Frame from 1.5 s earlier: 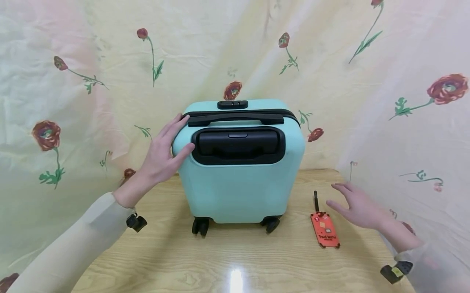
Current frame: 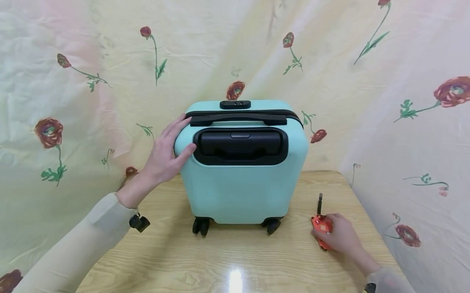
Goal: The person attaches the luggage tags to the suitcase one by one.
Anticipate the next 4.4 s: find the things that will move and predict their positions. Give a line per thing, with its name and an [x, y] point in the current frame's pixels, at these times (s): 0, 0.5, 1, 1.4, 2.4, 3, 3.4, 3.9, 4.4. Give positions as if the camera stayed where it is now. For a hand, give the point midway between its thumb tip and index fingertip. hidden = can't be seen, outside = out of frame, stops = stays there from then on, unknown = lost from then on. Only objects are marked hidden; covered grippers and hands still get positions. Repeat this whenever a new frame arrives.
orange luggage tag with black strap: [323, 230] [323, 226] [335, 213] [345, 196] [349, 159] [342, 145] [326, 145] [308, 152] [296, 142]
right hand: [325, 226] [327, 223] [336, 209] [346, 189] [349, 149] [341, 134] [323, 137] [304, 145] [289, 132]

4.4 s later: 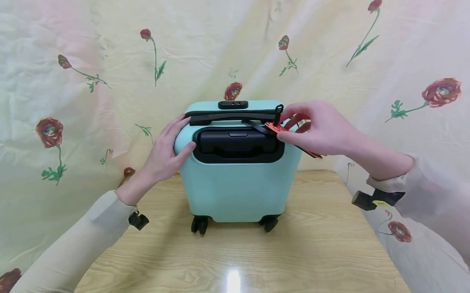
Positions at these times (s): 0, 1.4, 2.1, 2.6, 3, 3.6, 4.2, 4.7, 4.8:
orange luggage tag with black strap: [292, 139] [284, 132] [254, 150] [238, 139] [242, 141] stops
left hand: [200, 131] [240, 115] [240, 105] [247, 100] [246, 101] [245, 102] [243, 100] [249, 103] [249, 103]
right hand: [285, 131] [269, 124] [259, 127] [250, 107] [251, 101] [249, 102] [247, 103] [250, 102] [251, 101]

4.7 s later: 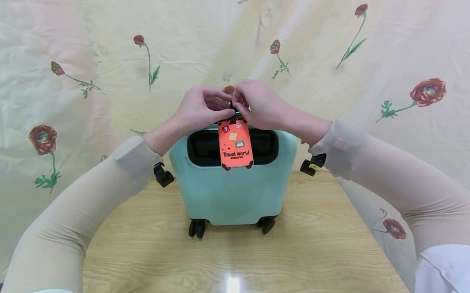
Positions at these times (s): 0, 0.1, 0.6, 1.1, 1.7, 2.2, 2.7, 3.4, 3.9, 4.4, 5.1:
right hand: [243, 105] [244, 104] [244, 101] [246, 98] [245, 100] [248, 99] [247, 101] [249, 98] [249, 100] [246, 95] [243, 99]

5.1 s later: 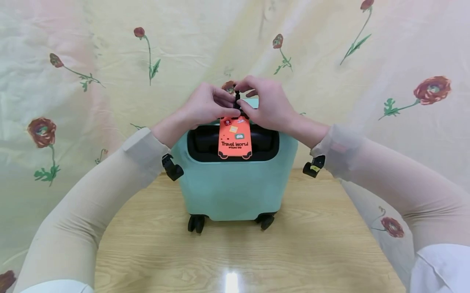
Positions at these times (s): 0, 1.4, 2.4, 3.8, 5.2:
right hand: [245, 95] [246, 105] [245, 108] [244, 98] [247, 86]

